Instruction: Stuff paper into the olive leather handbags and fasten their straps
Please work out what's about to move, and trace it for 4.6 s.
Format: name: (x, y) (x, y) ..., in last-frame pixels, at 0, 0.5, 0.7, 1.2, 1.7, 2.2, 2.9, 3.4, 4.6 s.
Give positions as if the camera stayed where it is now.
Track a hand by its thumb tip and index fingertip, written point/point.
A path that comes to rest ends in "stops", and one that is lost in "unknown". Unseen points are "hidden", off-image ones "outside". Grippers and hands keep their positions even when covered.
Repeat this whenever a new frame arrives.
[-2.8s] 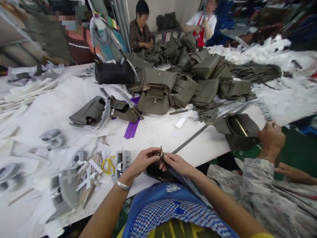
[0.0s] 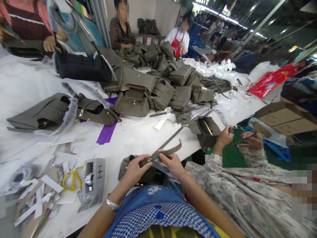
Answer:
olive leather handbag: (141, 173) (141, 176) (141, 176) (139, 177) (135, 179) (139, 178) (137, 179) (132, 181) hidden
olive strap with plastic wrap: (161, 160) (158, 161) (158, 161) (161, 153) (154, 161) (160, 174) (156, 179) (141, 172) hidden
left hand: (152, 163)/(152, 157) (148, 162)/(152, 157) (148, 162)/(151, 156) (149, 169)/(150, 161) (136, 170)/(139, 159) (144, 172)/(142, 155) (146, 170)/(144, 156) (141, 175)/(136, 155) unknown
right hand: (161, 155)/(158, 152) (157, 157)/(154, 154) (156, 156)/(154, 152) (156, 154)/(153, 153) (177, 134)/(175, 138) (152, 159)/(161, 166) (146, 160)/(152, 165) (143, 168)/(137, 168) unknown

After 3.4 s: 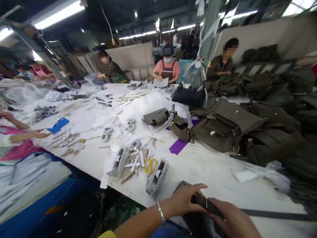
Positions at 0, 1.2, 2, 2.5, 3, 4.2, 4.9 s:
olive leather handbag: (196, 213) hidden (188, 192) (200, 204) (221, 218) (217, 214) (228, 212)
olive leather handbag: (157, 118) hidden hidden hidden (113, 117) stops
olive strap with plastic wrap: (209, 215) hidden (200, 203) (207, 205) (217, 203) (248, 197) (255, 188)

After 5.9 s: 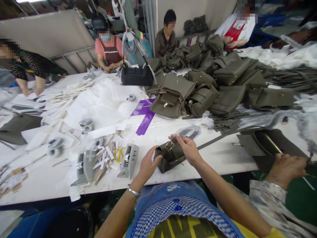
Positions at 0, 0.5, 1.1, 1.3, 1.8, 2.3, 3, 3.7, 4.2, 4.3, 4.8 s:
olive leather handbag: (171, 155) (168, 157) (169, 156) (169, 156) (169, 153) (174, 161) (183, 157) (186, 155) (188, 154) (188, 154) (190, 152)
olive strap with plastic wrap: (185, 134) (182, 142) (179, 140) (180, 141) (186, 131) (193, 139) (203, 137) (203, 137) (205, 138) (206, 138) (208, 140)
left hand: (162, 157)/(161, 150) (170, 155)/(171, 148) (165, 148)/(169, 142) (168, 148)/(173, 148) (167, 155)/(165, 150) (171, 159)/(171, 158) (176, 157)/(177, 156) (177, 159)/(176, 158) (178, 158)/(176, 157) (179, 158)/(177, 157) (179, 160)/(178, 159)
right hand: (176, 137)/(171, 138) (177, 140)/(169, 140) (160, 159)/(161, 156) (160, 157)/(160, 158) (173, 146)/(173, 151) (174, 161)/(174, 155) (180, 160)/(178, 157) (180, 159)/(182, 160) (181, 159)/(181, 160) (181, 159)/(183, 161) (183, 161)/(188, 164)

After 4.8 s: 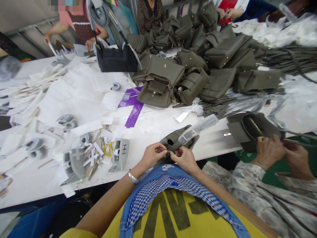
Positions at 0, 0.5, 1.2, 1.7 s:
olive leather handbag: (178, 143) (181, 145) (169, 154) (155, 158)
olive strap with plastic wrap: (195, 130) (192, 129) (195, 134) (170, 139)
left hand: (167, 151)/(166, 150) (168, 150)/(166, 149) (160, 146)/(162, 141) (155, 149)/(156, 153)
right hand: (171, 152)/(176, 155) (170, 153)/(171, 151) (165, 150)/(166, 145) (147, 161)/(150, 164)

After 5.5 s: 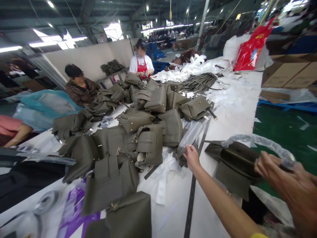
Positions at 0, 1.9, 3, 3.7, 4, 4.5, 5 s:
olive strap with plastic wrap: (189, 140) outside outside outside outside outside outside
right hand: (186, 143)/(185, 148) outside outside outside outside outside outside

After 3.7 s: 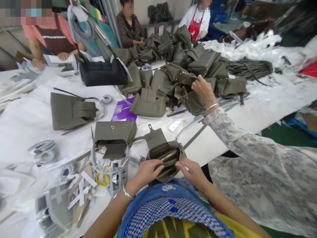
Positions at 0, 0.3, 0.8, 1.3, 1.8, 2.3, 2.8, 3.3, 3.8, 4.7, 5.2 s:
olive leather handbag: (163, 159) (167, 164) (164, 176) (169, 173) (168, 172) (168, 173) (170, 175) (172, 183) (167, 186) (172, 186) (173, 183)
olive strap with plastic wrap: (136, 164) (136, 166) (137, 173) (139, 175) (138, 173) (139, 173) (139, 173) (147, 170) (146, 172) (149, 170) (150, 175)
left hand: (163, 167)/(164, 166) (169, 187)/(165, 187) (161, 198)/(159, 196) (166, 200)/(165, 198) (167, 189)/(164, 189) (166, 194)/(165, 192) (166, 186)/(170, 180) (176, 167)/(178, 166) (178, 168)/(172, 174) (182, 178)/(184, 172) (184, 184)/(185, 173)
right hand: (178, 165)/(176, 167) (166, 141)/(169, 127) (182, 163)/(168, 161) (173, 152)/(167, 146) (185, 161)/(183, 152) (173, 172)/(168, 157) (186, 164)/(185, 153) (182, 167)/(181, 162) (178, 172)/(179, 166) (182, 176)/(179, 170) (185, 176)/(182, 175)

